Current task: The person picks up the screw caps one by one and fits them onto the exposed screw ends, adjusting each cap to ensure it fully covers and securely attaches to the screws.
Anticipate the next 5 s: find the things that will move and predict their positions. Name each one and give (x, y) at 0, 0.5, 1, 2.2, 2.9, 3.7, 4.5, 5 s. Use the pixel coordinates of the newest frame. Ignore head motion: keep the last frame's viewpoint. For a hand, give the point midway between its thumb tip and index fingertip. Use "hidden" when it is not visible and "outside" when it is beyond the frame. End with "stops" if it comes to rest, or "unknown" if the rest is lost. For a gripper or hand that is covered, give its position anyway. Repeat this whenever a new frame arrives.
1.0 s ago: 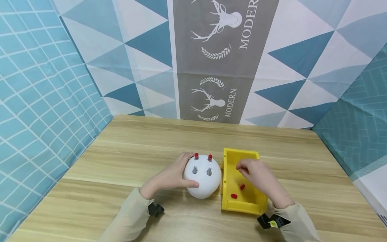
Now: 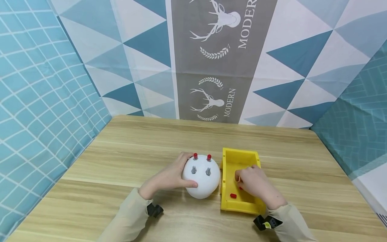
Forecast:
small red screw cap: (241, 188) (241, 187) (241, 186) (242, 183) (241, 178) hidden hidden hidden
right hand: (236, 185) (238, 188) (240, 189) (242, 185) (238, 182) (236, 178) (233, 176) (228, 174)

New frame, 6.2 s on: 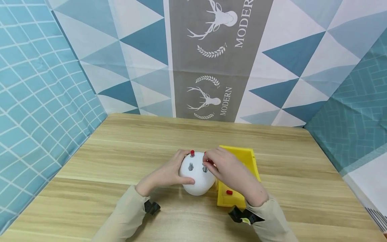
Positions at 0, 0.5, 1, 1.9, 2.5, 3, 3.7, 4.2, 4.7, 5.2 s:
small red screw cap: (207, 160) hidden hidden hidden hidden hidden hidden hidden (191, 164) (191, 164)
right hand: (200, 166) (193, 163) (188, 163) (186, 164) (187, 163) (188, 164) (187, 165) stops

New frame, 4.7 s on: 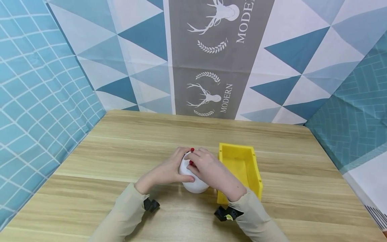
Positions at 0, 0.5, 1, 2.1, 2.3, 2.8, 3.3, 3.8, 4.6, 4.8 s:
right hand: (183, 165) (185, 165) (189, 165) (220, 167) (224, 166) (224, 172) (224, 181) (225, 188) (224, 194) (224, 193)

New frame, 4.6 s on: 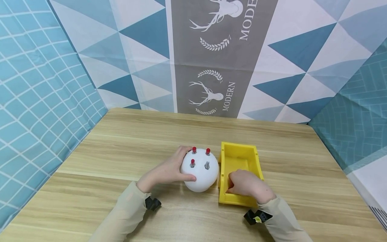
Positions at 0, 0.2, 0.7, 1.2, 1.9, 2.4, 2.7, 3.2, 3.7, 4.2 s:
small red screw cap: hidden hidden hidden (231, 177) (229, 167) (228, 164) (225, 162) (221, 159) hidden hidden
right hand: (226, 193) (226, 193) (227, 190) (227, 182) (225, 172) (221, 169) (219, 167) (215, 163) (206, 161) (203, 158)

